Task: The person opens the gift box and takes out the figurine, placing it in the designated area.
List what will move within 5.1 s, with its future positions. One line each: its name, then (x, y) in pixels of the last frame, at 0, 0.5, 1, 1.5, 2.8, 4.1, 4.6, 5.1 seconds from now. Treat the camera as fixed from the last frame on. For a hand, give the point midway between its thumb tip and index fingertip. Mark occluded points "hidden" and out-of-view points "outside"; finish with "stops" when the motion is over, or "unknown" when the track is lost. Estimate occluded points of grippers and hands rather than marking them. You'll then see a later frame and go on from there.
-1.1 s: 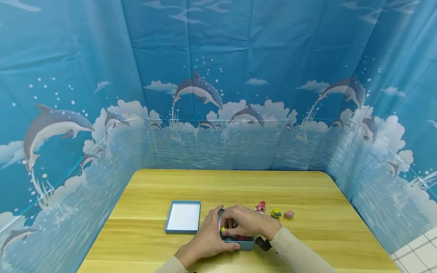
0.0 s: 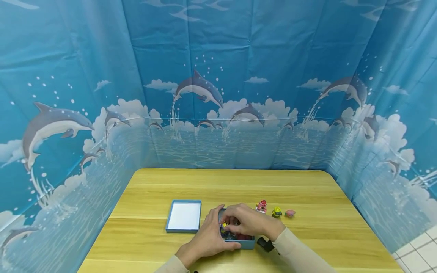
yellow and blue figurine: (224, 227) (226, 224) (228, 223) (232, 223) (243, 228) (254, 223) (259, 222) (264, 220)
right hand: (229, 227) (230, 223) (233, 223) (237, 224) (249, 226) (261, 222) (267, 220) (271, 218)

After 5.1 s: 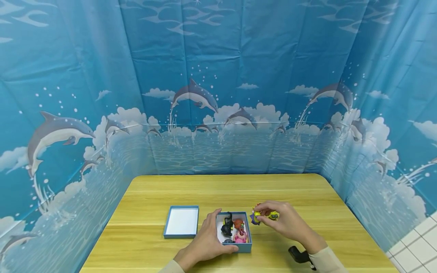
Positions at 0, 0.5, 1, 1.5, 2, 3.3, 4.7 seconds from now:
yellow and blue figurine: (255, 217) (261, 216) (267, 214) (274, 212) (280, 210) (295, 208) (298, 214)
right hand: (262, 215) (267, 213) (274, 212) (281, 209) (288, 207) (303, 205) (306, 211)

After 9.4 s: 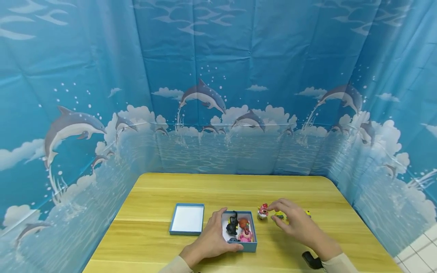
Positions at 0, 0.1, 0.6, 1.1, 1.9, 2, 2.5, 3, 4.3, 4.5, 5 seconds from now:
right hand: (275, 214) (272, 215) (259, 219) (248, 223) (238, 224) (238, 225) (236, 227) (234, 230) (235, 228) stops

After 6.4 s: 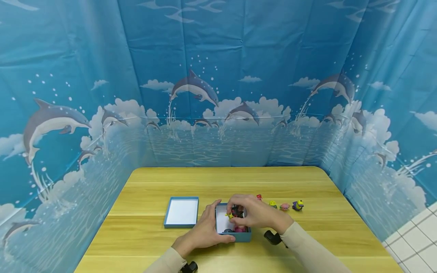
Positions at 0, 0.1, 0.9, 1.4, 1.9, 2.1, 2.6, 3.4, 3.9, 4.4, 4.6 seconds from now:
black and yellow dinosaur figurine: (235, 213) (236, 212) (241, 209) (246, 209) (250, 210) (251, 210) (255, 212) (259, 213) (261, 217) (262, 220) (262, 222)
right hand: (235, 218) (236, 216) (242, 211) (247, 211) (251, 210) (253, 211) (257, 211) (262, 215) (265, 218) (266, 222) (267, 224)

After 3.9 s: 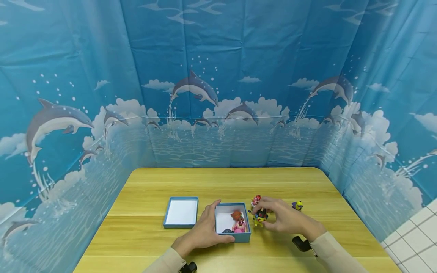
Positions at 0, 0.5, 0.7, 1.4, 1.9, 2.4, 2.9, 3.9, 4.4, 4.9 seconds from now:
right hand: (264, 218) (266, 222) (266, 224) (265, 229) (265, 230) (263, 227) (262, 224) (258, 220) (252, 219) (246, 219)

